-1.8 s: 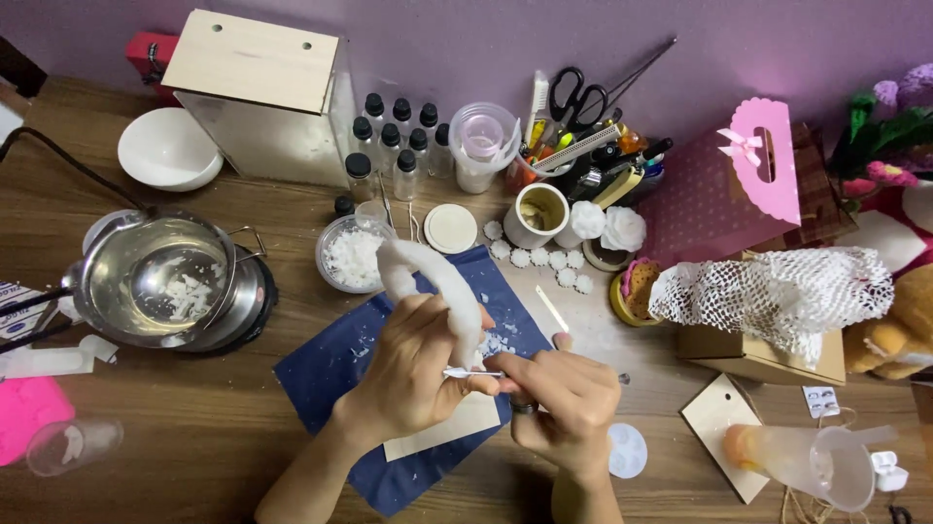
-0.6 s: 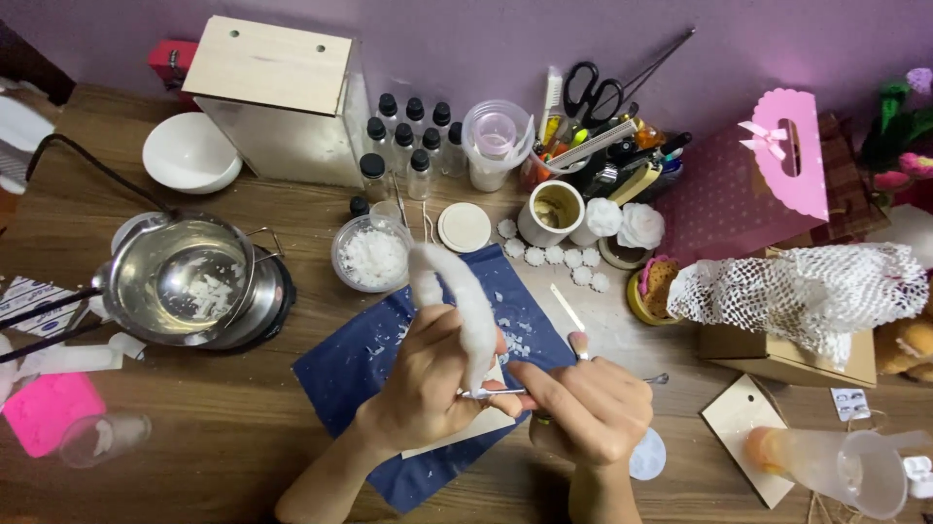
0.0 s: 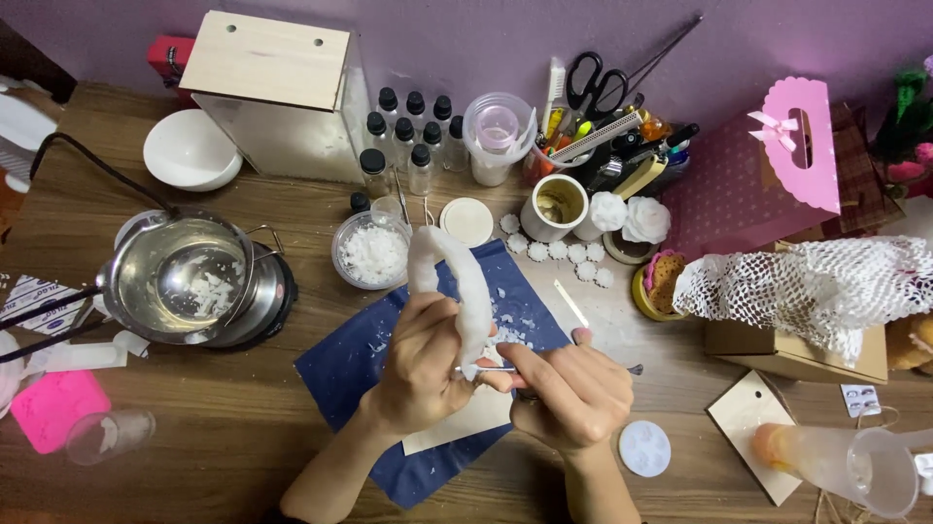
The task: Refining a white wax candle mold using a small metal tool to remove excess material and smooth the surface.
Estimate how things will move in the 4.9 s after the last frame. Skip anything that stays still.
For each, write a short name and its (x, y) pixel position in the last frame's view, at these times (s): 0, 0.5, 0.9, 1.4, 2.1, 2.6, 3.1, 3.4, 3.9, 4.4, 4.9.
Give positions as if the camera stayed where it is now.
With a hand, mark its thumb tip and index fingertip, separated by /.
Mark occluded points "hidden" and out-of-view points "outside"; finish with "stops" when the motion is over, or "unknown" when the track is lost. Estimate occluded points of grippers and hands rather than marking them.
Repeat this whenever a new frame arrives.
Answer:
white wax ring: (472, 291) (468, 280) (463, 283) (456, 286) (424, 275) (475, 306) (484, 306) (478, 302) (496, 295) (486, 296) (493, 295)
small metal carving tool: (509, 370) (500, 341) (492, 327) (512, 327) (532, 342) (508, 389) (506, 389) (504, 389) (506, 378) (515, 361) (509, 372)
left hand: (496, 368)/(486, 334) (491, 348)/(466, 335) (496, 324)/(454, 333) (495, 327)/(463, 327) (486, 340)/(470, 295) (516, 420)/(498, 335) (522, 417)/(507, 329) (516, 435)/(505, 341) (515, 404)/(471, 365) (524, 380)/(470, 359) (513, 378)/(479, 347)
right hand: (507, 360)/(505, 351) (539, 338)/(499, 331) (517, 330)/(499, 324) (518, 329)/(509, 321) (545, 340)/(536, 332) (517, 391)/(507, 383) (521, 380)/(506, 383) (518, 387)/(500, 384) (538, 373)/(505, 368) (550, 357)/(512, 350) (526, 371)/(507, 368)

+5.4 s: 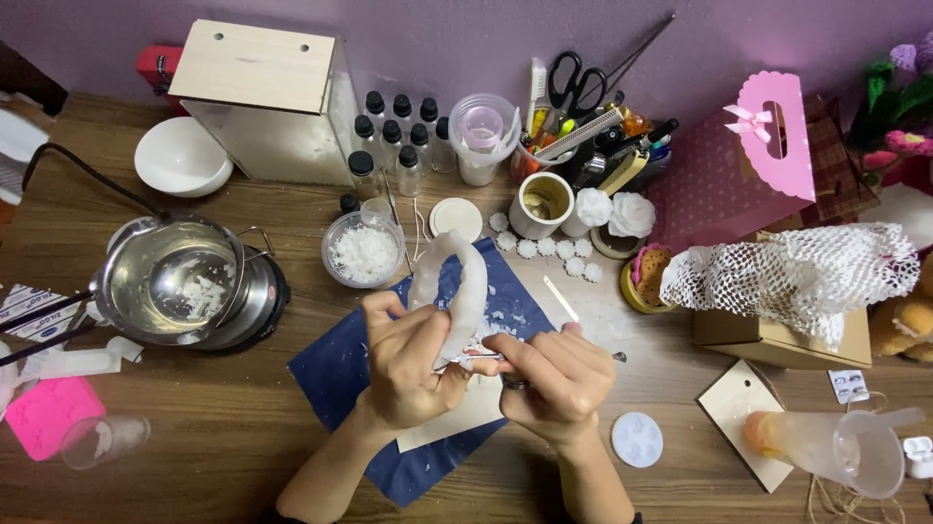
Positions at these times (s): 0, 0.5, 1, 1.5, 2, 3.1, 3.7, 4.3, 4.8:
white wax ring: (471, 291) (468, 292) (486, 294) (451, 282) (471, 278) (444, 278) (462, 273) (445, 260) (456, 267)
small metal carving tool: (493, 357) (487, 349) (505, 340) (518, 340) (541, 344) (505, 354) (503, 337) (484, 310) (490, 312)
left hand: (472, 359)/(441, 358) (493, 347)/(436, 362) (506, 356)/(452, 361) (491, 337)/(472, 332) (494, 352)/(488, 320) (505, 370)/(485, 297) (499, 345)/(451, 338) (488, 311)/(449, 303) (486, 302)/(449, 321)
right hand: (531, 344)/(493, 342) (513, 345)/(495, 337) (517, 341)/(505, 321) (517, 343)/(519, 321) (547, 351)/(543, 327) (524, 348)/(506, 335) (536, 328)/(500, 319) (491, 308)/(487, 308) (495, 305)/(488, 303)

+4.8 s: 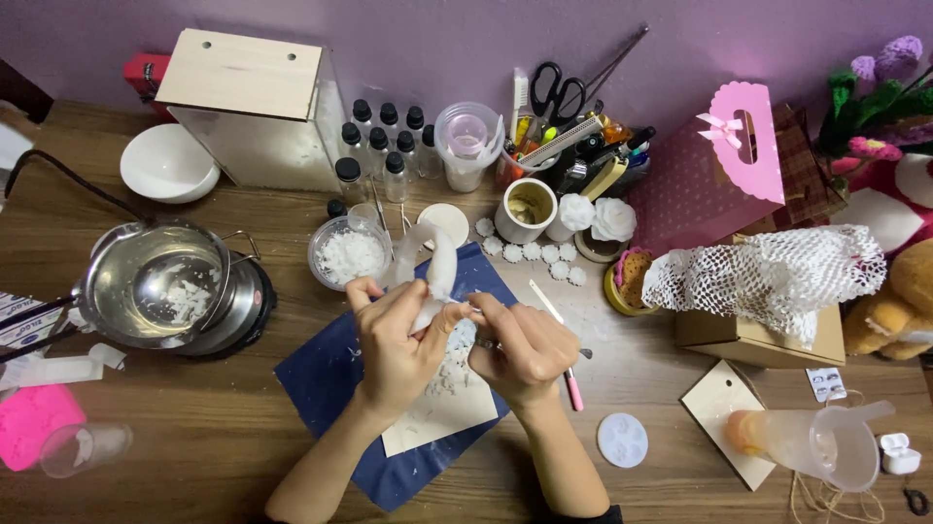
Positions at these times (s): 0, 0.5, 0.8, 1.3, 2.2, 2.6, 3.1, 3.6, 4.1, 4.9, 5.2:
white wax ring: (440, 268) (401, 271) (419, 281) (452, 273) (440, 271) (440, 277) (453, 282) (433, 282) (426, 281) (407, 279) (413, 278)
small metal carving tool: (472, 310) (492, 326) (521, 337) (487, 355) (470, 348) (457, 353) (452, 359) (451, 342) (450, 327) (498, 335) (514, 342)
left hand: (469, 301)/(434, 320) (457, 324)/(436, 296) (471, 344)/(458, 309) (476, 377)/(467, 329) (479, 357)/(440, 324) (472, 363)/(431, 340) (478, 364)/(444, 334) (463, 354)/(421, 339) (465, 331)/(425, 332) (457, 320)/(451, 308) (453, 319)/(452, 306)
right hand: (477, 302)/(472, 302) (502, 325)/(499, 323) (524, 339)/(515, 325) (492, 361)/(477, 350) (465, 346)/(457, 352) (462, 358)/(451, 360) (446, 363)/(448, 383) (444, 339)/(439, 351) (450, 320)/(444, 338) (506, 333)/(501, 330) (523, 341)/(520, 331)

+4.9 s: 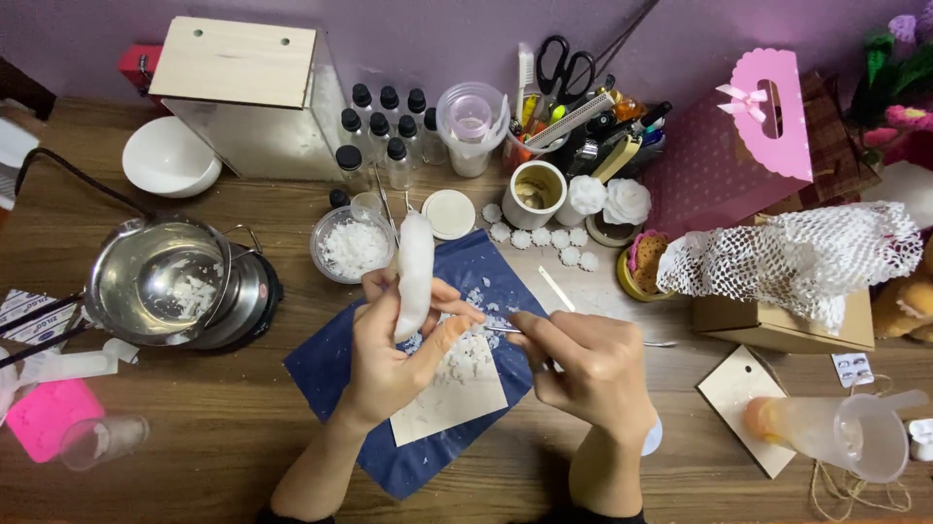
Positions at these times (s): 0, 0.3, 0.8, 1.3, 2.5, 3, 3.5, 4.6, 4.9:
white wax ring: (415, 274) (422, 273) (452, 287) (460, 295) (461, 280) (453, 283) (455, 287) (491, 262) (491, 267)
small metal carving tool: (513, 330) (530, 338) (499, 364) (492, 376) (479, 346) (471, 328) (479, 323) (521, 331) (507, 325)
left hand: (469, 316)/(463, 303) (465, 316)/(463, 301) (503, 410)/(474, 317) (514, 385)/(476, 333) (480, 347)/(452, 338) (484, 329)/(447, 314) (482, 328)/(446, 327) (461, 330)/(491, 277) (475, 338)/(492, 302)
right hand: (521, 329)/(516, 326) (539, 337)/(535, 326) (520, 360)/(505, 359) (540, 369)/(503, 371) (495, 330)/(482, 334) (497, 317)/(480, 320) (497, 321)/(488, 317) (497, 331)/(498, 325) (490, 329)/(491, 312)

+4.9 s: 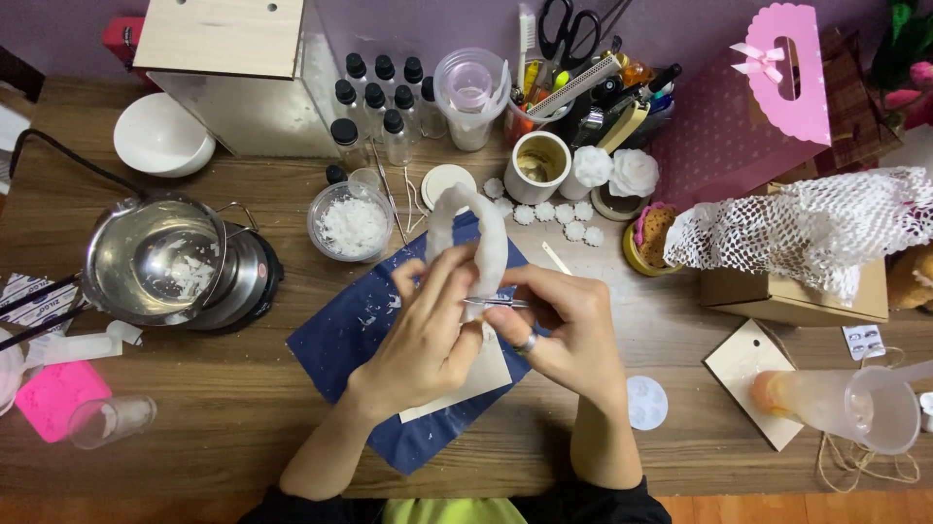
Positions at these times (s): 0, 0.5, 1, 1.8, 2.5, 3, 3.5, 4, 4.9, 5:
white wax ring: (490, 243) (440, 264) (439, 263) (439, 278) (414, 301) (435, 287) (437, 287) (404, 277) (414, 297) (416, 299)
small metal carving tool: (507, 303) (494, 339) (485, 355) (480, 373) (488, 371) (491, 353) (480, 340) (493, 336) (487, 384) (486, 379)
left hand: (474, 317)/(491, 278) (477, 369)/(468, 313) (495, 378)/(467, 304) (477, 415)/(467, 304) (496, 403)/(475, 325) (497, 372)/(475, 327) (498, 350)/(464, 336) (486, 378)/(453, 301) (501, 407)/(460, 330) (503, 401)/(460, 332)
right hand: (489, 306)/(490, 289) (501, 337)/(492, 338) (504, 354)/(486, 338) (496, 364)/(476, 366) (525, 373)/(480, 367) (521, 344)/(488, 354) (494, 328)/(482, 325) (496, 338)/(487, 331) (524, 379)/(483, 369) (532, 381)/(481, 370)

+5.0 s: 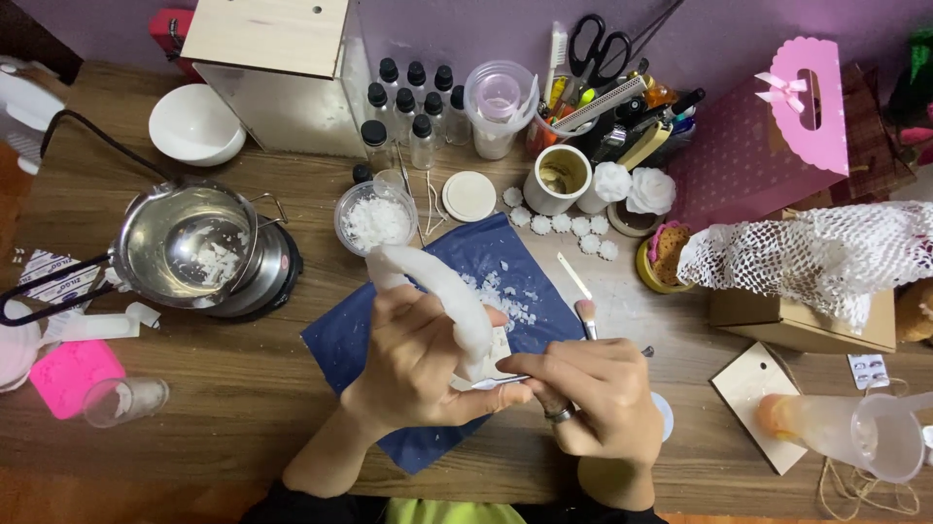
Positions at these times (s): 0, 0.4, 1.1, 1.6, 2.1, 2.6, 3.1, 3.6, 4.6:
white wax ring: (452, 295) (482, 319) (472, 292) (479, 294) (444, 260) (464, 282) (465, 283) (461, 283) (470, 286)
small metal carving tool: (513, 378) (515, 392) (511, 379) (513, 366) (535, 342) (509, 364) (510, 370) (509, 370) (506, 348)
left hand: (533, 399)/(492, 331) (536, 407)/(506, 363) (522, 397)/(473, 342) (501, 365)/(479, 343) (528, 359)/(482, 280) (530, 390)/(499, 322) (529, 388)/(497, 324) (522, 391)/(495, 320) (521, 347)/(484, 333)
right hand: (558, 383)/(508, 369) (533, 388)/(526, 397) (548, 375)/(504, 363) (535, 357)/(505, 357) (553, 341)/(527, 328) (554, 367)/(516, 357) (550, 371)/(512, 362) (556, 377)/(514, 359) (523, 352)/(498, 347)

